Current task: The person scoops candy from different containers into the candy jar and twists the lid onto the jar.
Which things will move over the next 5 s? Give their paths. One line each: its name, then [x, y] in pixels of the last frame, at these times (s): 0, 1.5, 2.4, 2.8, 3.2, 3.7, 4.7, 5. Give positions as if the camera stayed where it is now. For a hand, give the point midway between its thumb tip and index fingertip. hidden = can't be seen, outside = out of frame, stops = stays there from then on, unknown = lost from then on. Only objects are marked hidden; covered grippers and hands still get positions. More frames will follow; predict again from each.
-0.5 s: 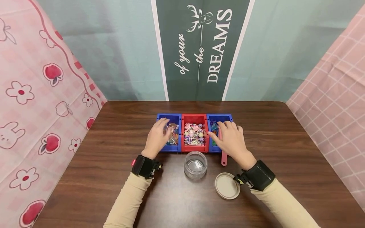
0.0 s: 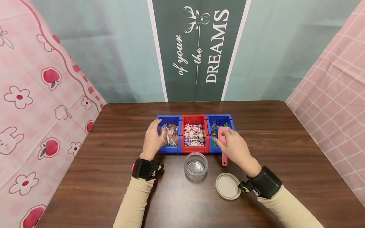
left hand: [166, 124] [159, 130] stops
right hand: [223, 140] [233, 158] [237, 148] [237, 146] [238, 145] [240, 141] [240, 139] [241, 138]

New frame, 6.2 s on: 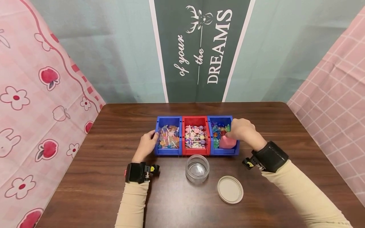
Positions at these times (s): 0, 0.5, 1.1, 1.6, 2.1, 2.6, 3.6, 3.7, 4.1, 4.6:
right hand: [235, 135] [233, 142] [239, 145] [242, 149] [242, 149] [243, 149] [245, 151] stops

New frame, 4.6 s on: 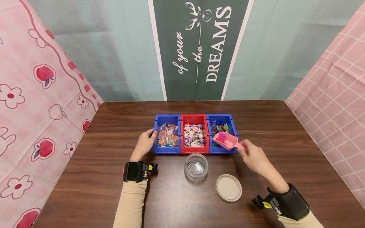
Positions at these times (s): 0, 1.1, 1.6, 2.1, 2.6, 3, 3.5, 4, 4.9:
pink plastic scoop: [228, 141] [219, 164] [218, 163] [218, 162] [219, 162] [219, 161] [220, 163] [223, 157] [229, 144]
bunch of red and magenta candies: [223, 138] [210, 164] [210, 164] [203, 167] [195, 169] stops
right hand: [244, 149] [234, 168] [233, 168] [233, 166] [233, 166] [236, 166] [235, 168] [240, 164] [243, 149]

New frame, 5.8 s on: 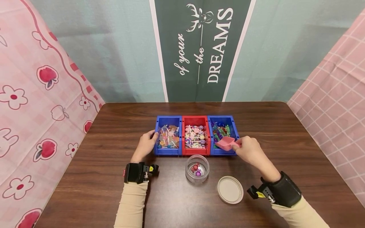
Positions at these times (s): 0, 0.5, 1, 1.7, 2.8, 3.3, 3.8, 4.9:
bunch of blue, green and purple candies: hidden hidden hidden hidden [222, 136] [223, 135] [224, 137] [218, 146]

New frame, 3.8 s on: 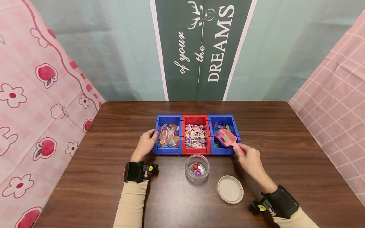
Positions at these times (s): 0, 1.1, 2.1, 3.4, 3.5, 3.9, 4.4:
pink plastic scoop: [228, 139] [226, 148] [221, 164] stops
bunch of blue, green and purple candies: [224, 136] [218, 146] [212, 166] [197, 168] stops
right hand: [240, 147] [242, 157] [236, 169] [234, 167] [234, 166] [235, 168] [238, 172]

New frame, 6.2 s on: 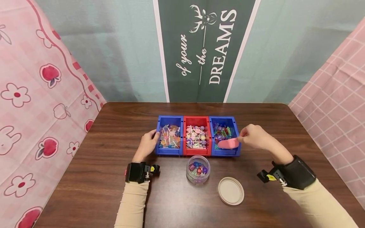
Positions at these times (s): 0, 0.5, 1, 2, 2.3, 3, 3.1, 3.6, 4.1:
pink plastic scoop: [230, 143] [227, 141] [225, 141] [220, 145] [222, 145] [227, 143] stops
right hand: [245, 143] [239, 133] [235, 135] [231, 145] [234, 147] [238, 150] stops

